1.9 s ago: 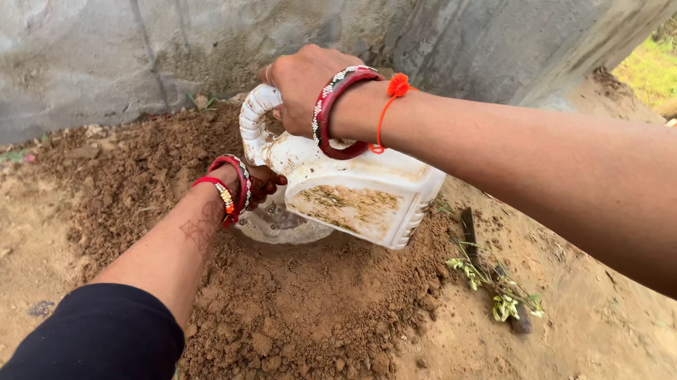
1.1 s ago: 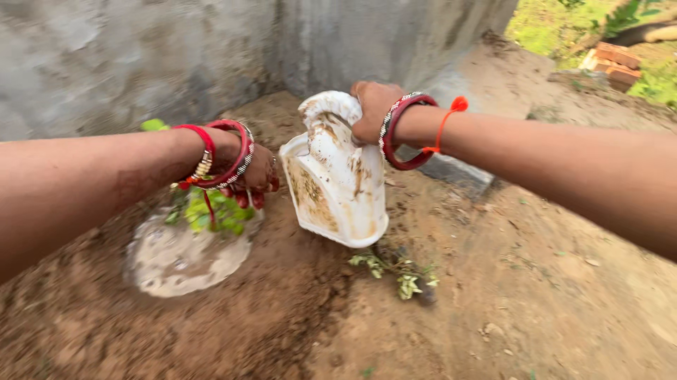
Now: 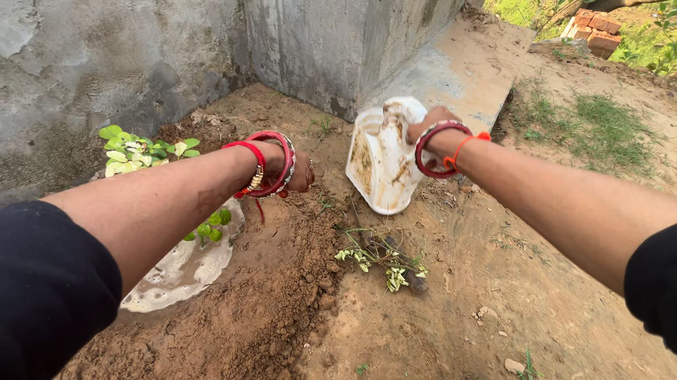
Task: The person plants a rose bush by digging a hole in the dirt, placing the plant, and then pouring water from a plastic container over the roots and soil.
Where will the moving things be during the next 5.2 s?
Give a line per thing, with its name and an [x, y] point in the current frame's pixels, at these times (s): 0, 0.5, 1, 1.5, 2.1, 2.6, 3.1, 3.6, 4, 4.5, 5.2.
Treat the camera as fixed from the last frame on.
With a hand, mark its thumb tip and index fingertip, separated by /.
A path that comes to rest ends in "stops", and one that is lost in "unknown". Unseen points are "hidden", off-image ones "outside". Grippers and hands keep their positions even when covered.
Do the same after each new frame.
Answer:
left hand: [297, 186]/[289, 188] [259, 198]/[256, 201] [116, 279]/[118, 279] [160, 284]/[168, 271] [164, 291]/[172, 277] [152, 305]/[168, 295] [76, 304]/[101, 289] [119, 326]/[124, 304] [145, 308]/[157, 300] [153, 259]/[163, 245] [152, 256]/[160, 249]
right hand: [410, 136]/[427, 135] [350, 146]/[342, 98] [187, 248]/[181, 241] [187, 274]/[201, 266] [196, 277]/[202, 266] [176, 296]/[192, 288] [109, 328]/[114, 304] [129, 351]/[138, 307] [179, 294]/[188, 292] [199, 274]/[210, 259] [197, 260]/[198, 254]

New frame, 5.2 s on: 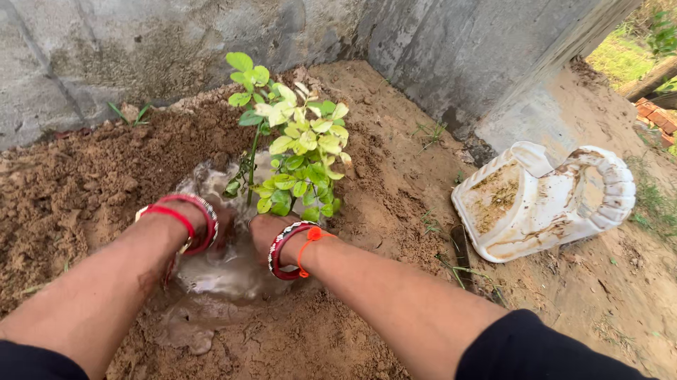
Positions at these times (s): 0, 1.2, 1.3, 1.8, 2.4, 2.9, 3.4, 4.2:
left hand: [207, 229]/[213, 222] [206, 236]/[213, 220] [207, 235]/[213, 221] [220, 225]/[221, 219] [226, 230]/[229, 213] [223, 229]/[224, 224] [221, 233]/[216, 231] [228, 230]/[227, 217]
right hand: [265, 251]/[262, 242] [256, 246]/[261, 218] [257, 243]/[261, 222] [255, 217]/[260, 199] [259, 198]/[269, 206] [250, 233]/[256, 219] [254, 244]/[256, 237] [251, 253]/[260, 241]

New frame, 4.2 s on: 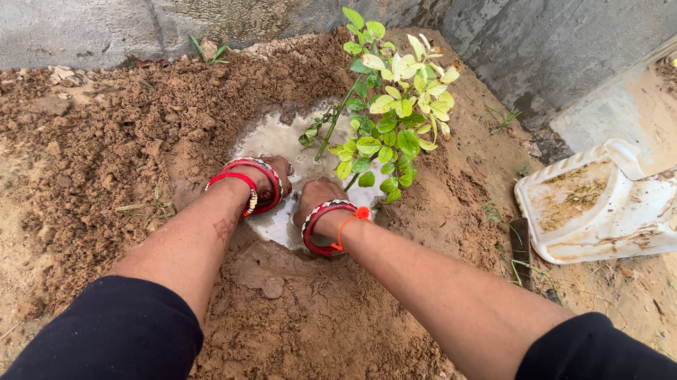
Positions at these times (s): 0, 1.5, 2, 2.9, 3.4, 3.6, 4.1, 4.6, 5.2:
left hand: [283, 190]/[281, 177] [291, 187]/[284, 178] stops
right hand: [304, 215]/[312, 205] [306, 237]/[308, 204] [308, 235]/[311, 214] [313, 235]/[313, 212] stops

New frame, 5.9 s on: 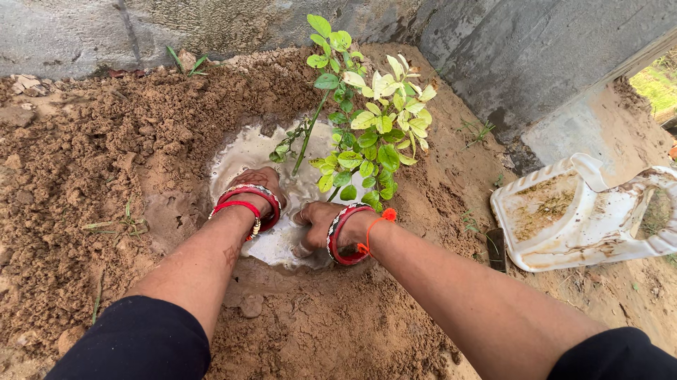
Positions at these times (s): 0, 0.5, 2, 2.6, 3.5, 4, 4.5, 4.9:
left hand: [278, 196]/[264, 184] [276, 200]/[265, 189] [272, 199]/[261, 184] [275, 196]/[255, 195] [281, 200]/[263, 187] [275, 200]/[265, 189] [276, 201]/[261, 184] [271, 199]/[256, 187]

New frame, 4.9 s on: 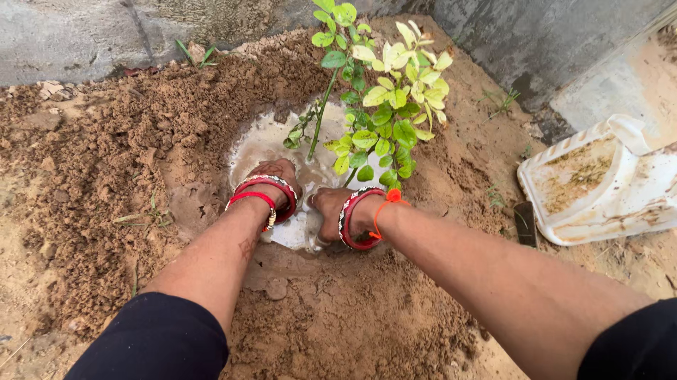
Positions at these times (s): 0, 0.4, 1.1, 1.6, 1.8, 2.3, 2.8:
left hand: [294, 184]/[279, 174] [288, 190]/[281, 180] [292, 186]/[279, 175] [291, 190]/[277, 172] [293, 189]/[279, 174] [288, 181]/[283, 185] [269, 195]/[258, 197]
right hand: [324, 241]/[315, 211] [319, 236]/[315, 207] [316, 236]/[313, 207] [319, 235]/[313, 205] [322, 235]/[312, 205] [328, 218]/[325, 207] [336, 215]/[322, 205]

